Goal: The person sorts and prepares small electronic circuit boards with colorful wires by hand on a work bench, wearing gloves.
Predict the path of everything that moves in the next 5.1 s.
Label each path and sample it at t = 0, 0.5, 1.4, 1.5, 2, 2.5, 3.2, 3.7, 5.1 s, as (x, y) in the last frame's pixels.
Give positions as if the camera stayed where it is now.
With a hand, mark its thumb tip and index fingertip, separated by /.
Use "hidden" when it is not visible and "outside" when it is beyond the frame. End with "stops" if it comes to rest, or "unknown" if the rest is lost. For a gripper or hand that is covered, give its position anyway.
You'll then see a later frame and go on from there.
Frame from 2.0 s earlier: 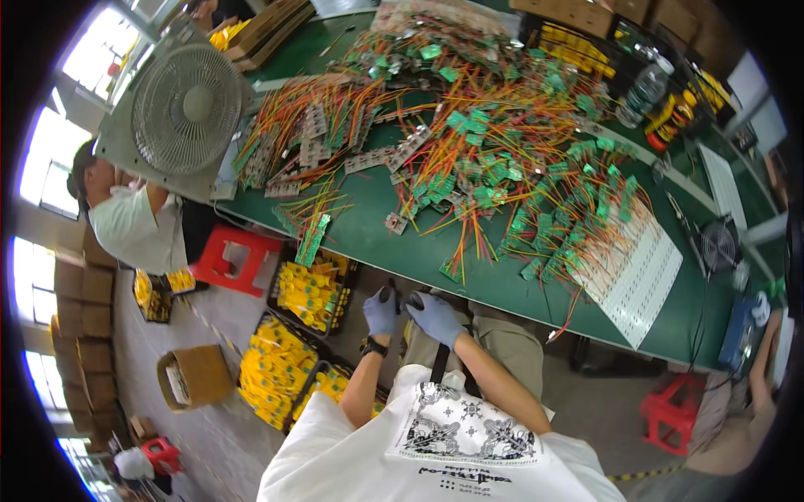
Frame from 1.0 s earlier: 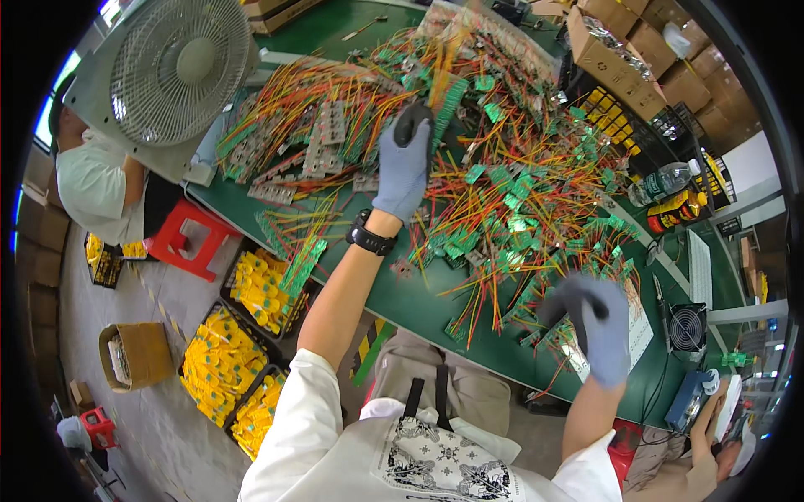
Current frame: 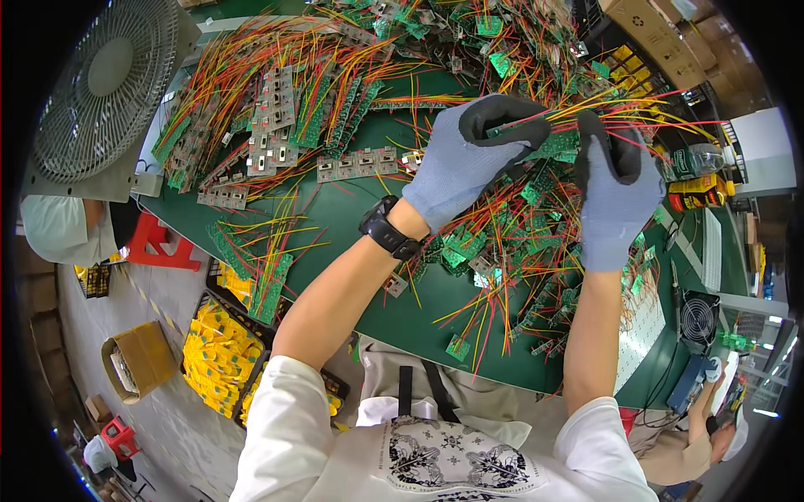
green circuit board strip with red and yellow wires: (343, 110) (343, 110) (343, 110) (343, 110) (336, 98) (328, 86) (536, 137) (538, 141) (516, 106)
left hand: (535, 139)/(534, 114) (519, 133)/(523, 104) (526, 139)/(532, 121) (524, 141)/(532, 121) (450, 82)/(438, 57) (354, 70)/(333, 72) (532, 142)/(521, 78) (519, 141)/(520, 121) (503, 107)/(509, 85)
right hand: (584, 134)/(595, 125) (574, 146)/(574, 132) (555, 154)/(561, 136) (555, 151)/(562, 133) (575, 131)/(585, 126) (595, 136)/(593, 123) (582, 140)/(561, 135) (558, 138)/(577, 122) (577, 134)/(589, 122)

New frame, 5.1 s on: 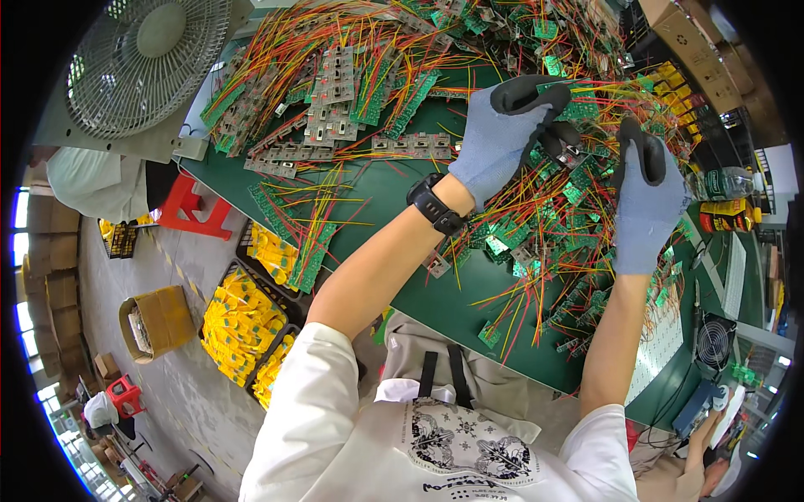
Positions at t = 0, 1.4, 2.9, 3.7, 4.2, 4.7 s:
green circuit board strip with red and yellow wires: (313, 256) (313, 256) (565, 138) (564, 131) (543, 123) (526, 118)
left hand: (560, 107)/(565, 88) (280, 280)/(279, 266) (555, 144)/(553, 112) (551, 132)/(556, 104) (531, 98)/(525, 89) (525, 91)/(521, 87)
right hand: (623, 141)/(634, 132) (611, 129)/(608, 128) (584, 143)/(592, 146) (573, 143)/(579, 128) (592, 140)/(605, 135) (731, 238)/(731, 221)

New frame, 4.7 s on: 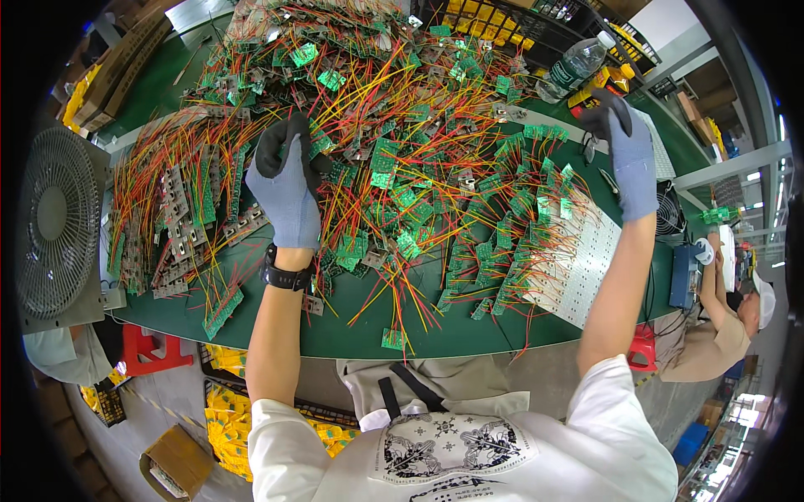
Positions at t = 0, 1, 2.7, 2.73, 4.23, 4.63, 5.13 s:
green circuit board strip with red and yellow wires: (319, 142) (323, 136) (331, 100) (331, 98) (327, 109) (335, 113) (370, 131)
left hand: (298, 124)/(298, 121) (304, 123)/(306, 118) (306, 122)/(310, 109) (304, 121)/(308, 110) (308, 120)/(315, 109) (312, 126)/(313, 111) (333, 124)/(330, 108)
right hand: (604, 110)/(597, 95) (600, 127)/(604, 119) (561, 251)/(570, 223) (562, 286)/(569, 260) (526, 365)/(525, 330) (562, 308)/(581, 274) (506, 326)/(516, 281)

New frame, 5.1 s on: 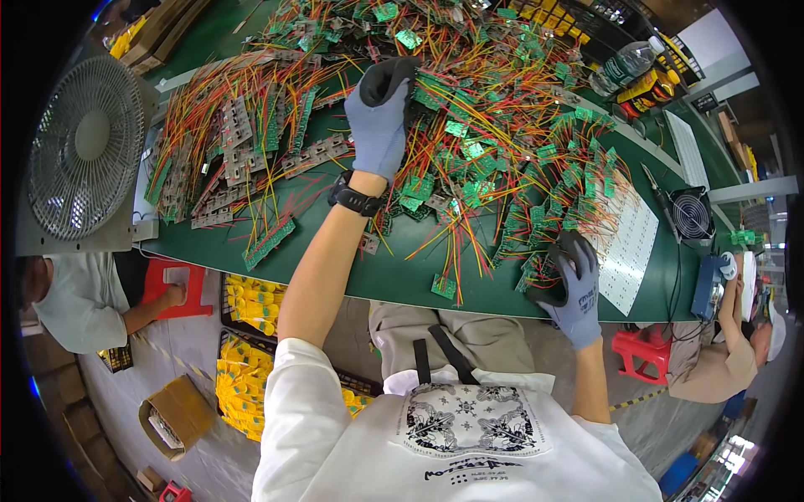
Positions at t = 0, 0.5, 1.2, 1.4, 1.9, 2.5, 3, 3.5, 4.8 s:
green circuit board strip with red and yellow wires: (433, 94) (450, 89) (431, 90) hidden hidden hidden hidden hidden hidden
green circuit board strip with red and yellow wires: (269, 242) (269, 242) (269, 242) (269, 242) (282, 240) (394, 124) (439, 103) (431, 96) (443, 98)
left hand: (406, 79)/(404, 64) (425, 91)/(430, 64) (422, 86)/(417, 68) (386, 82)/(368, 46) (268, 254)/(248, 249) (377, 148)/(358, 121) (427, 98)/(419, 82) (401, 92)/(395, 79) (426, 89)/(428, 76)
right hand: (540, 296)/(555, 250) (500, 140)/(502, 119) (447, 82)/(466, 67) (493, 61)/(507, 45) (478, 87)/(477, 67) (431, 101)/(429, 79) (456, 83)/(465, 78) (475, 87)/(491, 77) (446, 90)/(462, 87)

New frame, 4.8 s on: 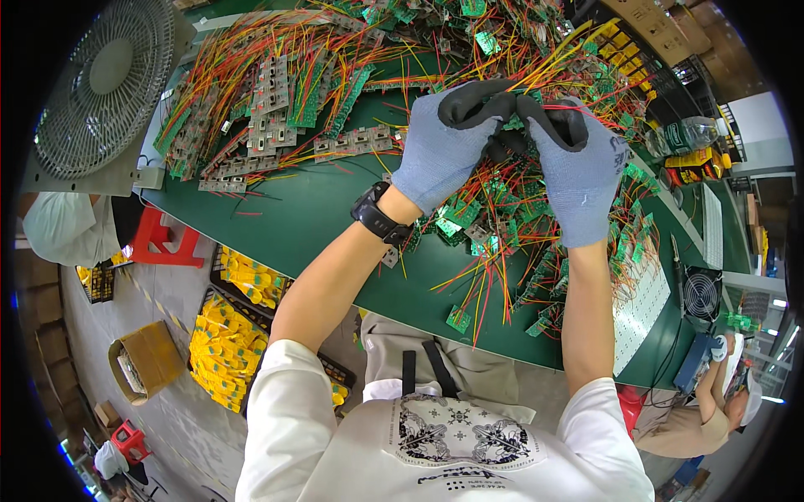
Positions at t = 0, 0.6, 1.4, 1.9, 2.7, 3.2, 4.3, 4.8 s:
green circuit board strip with red and yellow wires: (515, 119) (540, 111) hidden hidden hidden hidden hidden hidden
green circuit board strip with red and yellow wires: (404, 83) (438, 77) (501, 72) (506, 101) (512, 101) (508, 104) stops
left hand: (506, 107)/(509, 92) (463, 85)/(470, 60) (454, 94)/(458, 65) (510, 114)/(503, 87) (488, 82)/(486, 71) (488, 91)/(484, 74) (493, 92)/(498, 88) (497, 106)/(496, 96)
right hand: (527, 116)/(542, 117) (572, 108)/(585, 117) (526, 124)/(515, 122) (531, 109)/(542, 100) (554, 112)/(568, 112) (550, 108)/(562, 106) (527, 109)/(542, 107) (517, 113)/(521, 99)

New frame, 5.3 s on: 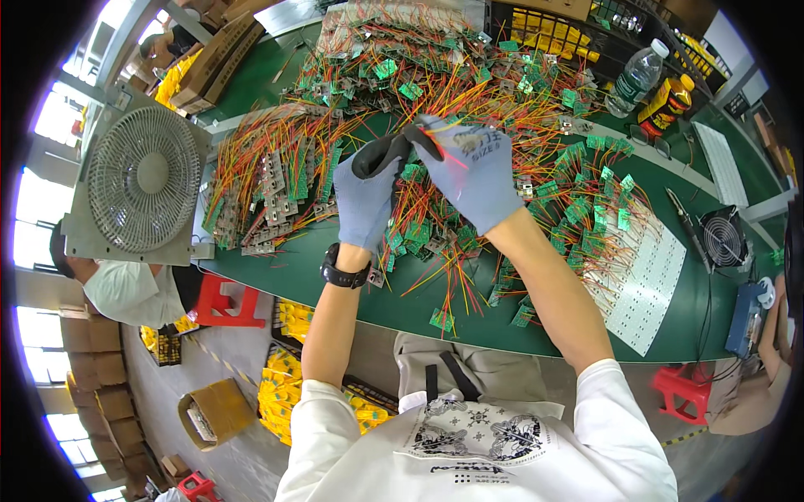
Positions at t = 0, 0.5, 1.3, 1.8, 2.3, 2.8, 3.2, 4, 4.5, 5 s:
green circuit board strip with red and yellow wires: (410, 148) (427, 129) hidden hidden hidden hidden hidden hidden hidden hidden
green circuit board strip with red and yellow wires: (329, 172) (328, 171) (415, 133) (404, 148) (391, 139) (408, 150) (408, 157) (401, 147) (410, 146) (405, 153)
left hand: (395, 158)/(393, 142) (333, 191)/(314, 181) (392, 168)/(385, 138) (400, 163)/(390, 139) (364, 152)/(362, 134) (393, 154)/(391, 132) (393, 148)/(399, 132) (391, 151)/(398, 138) (383, 144)/(391, 137) (398, 154)/(404, 144)
right hand: (415, 151)/(429, 120) (424, 126)/(443, 108) (423, 119)/(429, 140) (418, 152)/(428, 130) (415, 146)/(436, 134) (421, 136)/(436, 126) (413, 138)/(424, 133) (410, 143)/(430, 131) (432, 128)/(457, 114) (405, 162)/(418, 146)

